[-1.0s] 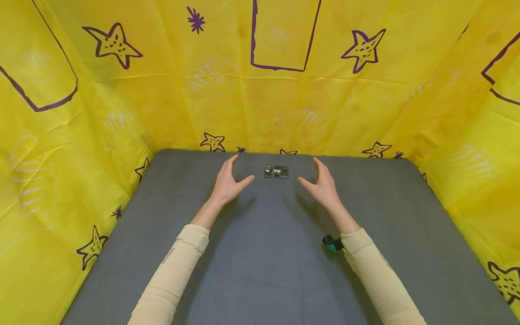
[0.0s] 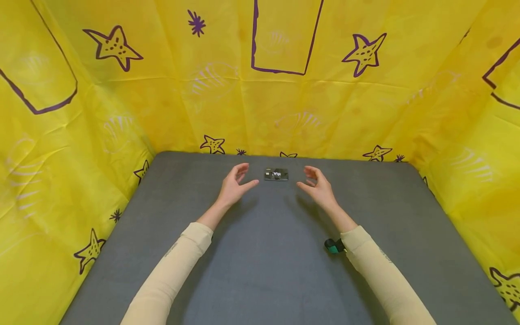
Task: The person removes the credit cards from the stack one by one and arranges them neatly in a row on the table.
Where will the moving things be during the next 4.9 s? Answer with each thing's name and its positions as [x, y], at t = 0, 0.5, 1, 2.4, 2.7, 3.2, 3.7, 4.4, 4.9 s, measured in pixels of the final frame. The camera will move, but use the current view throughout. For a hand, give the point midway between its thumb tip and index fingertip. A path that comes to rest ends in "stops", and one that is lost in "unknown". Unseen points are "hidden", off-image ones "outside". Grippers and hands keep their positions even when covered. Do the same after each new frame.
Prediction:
left hand: [250, 173] [255, 173] [259, 174] [262, 174] stops
right hand: [300, 175] [296, 175] [293, 175] [288, 174] [287, 174] [285, 174] stops

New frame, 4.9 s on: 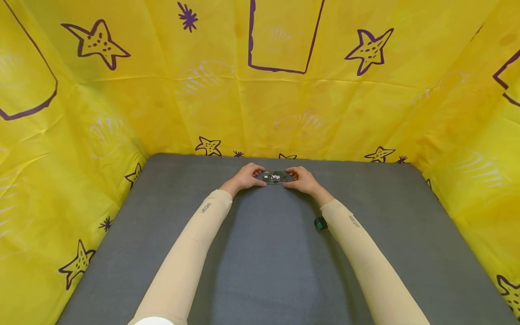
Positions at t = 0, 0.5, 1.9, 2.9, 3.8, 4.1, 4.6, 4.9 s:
black VIP card: [275, 177] [274, 177] [266, 179] [242, 190] [220, 201] [213, 203] [207, 203] [204, 204]
left hand: [262, 177] [262, 176] [253, 180] [227, 191] [204, 203] [197, 204] [190, 204] [188, 206]
right hand: [282, 178] [282, 177] [274, 181] [250, 192] [227, 204] [220, 206] [213, 206] [210, 207]

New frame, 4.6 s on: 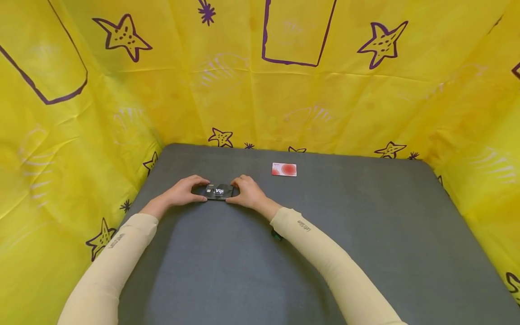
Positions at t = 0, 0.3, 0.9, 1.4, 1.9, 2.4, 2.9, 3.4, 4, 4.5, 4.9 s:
left hand: [203, 192] [201, 193] [201, 193] [201, 193] [201, 193] [201, 193] [202, 194] [207, 191] [220, 185] [230, 179] [244, 173]
right hand: [225, 194] [222, 196] [223, 196] [223, 197] [223, 197] [223, 197] [225, 197] [229, 196] [239, 189] [254, 181] [268, 175]

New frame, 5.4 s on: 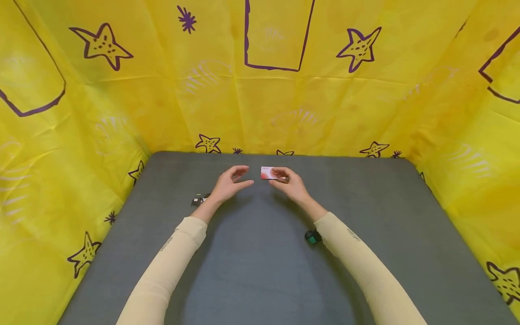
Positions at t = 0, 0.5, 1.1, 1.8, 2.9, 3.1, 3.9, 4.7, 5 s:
left hand: [247, 175] [254, 174] [257, 173] stops
right hand: [269, 176] [277, 174] [282, 172] [282, 172] [280, 174] stops

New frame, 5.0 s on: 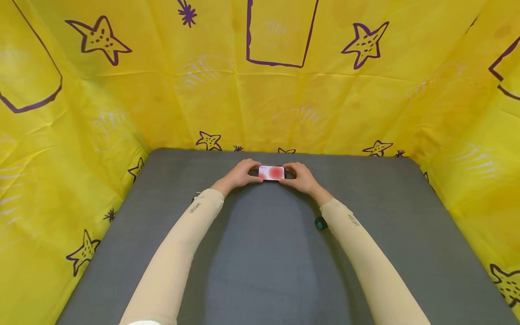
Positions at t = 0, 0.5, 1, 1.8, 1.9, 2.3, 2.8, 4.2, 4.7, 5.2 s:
red and white card: [271, 172] [264, 178] [258, 182] [247, 191] [245, 191] [240, 196] [236, 198] stops
left hand: [259, 173] [251, 178] [244, 184] [233, 193] [231, 194] [226, 198] [223, 200] stops
right hand: [279, 175] [272, 180] [265, 185] [254, 194] [253, 195] [248, 199] [243, 201] stops

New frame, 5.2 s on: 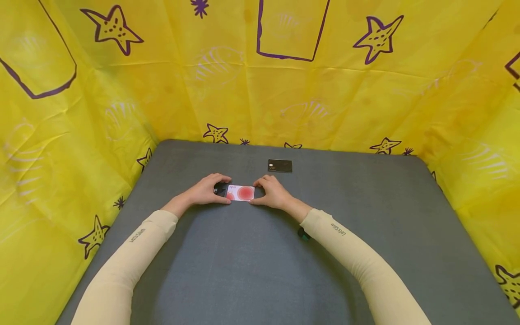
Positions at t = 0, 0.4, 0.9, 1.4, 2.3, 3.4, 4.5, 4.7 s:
left hand: [227, 191] [231, 190] [242, 186] [252, 180] [268, 170] stops
right hand: [249, 195] [251, 193] [258, 188] [268, 182] [284, 173] [292, 169] stops

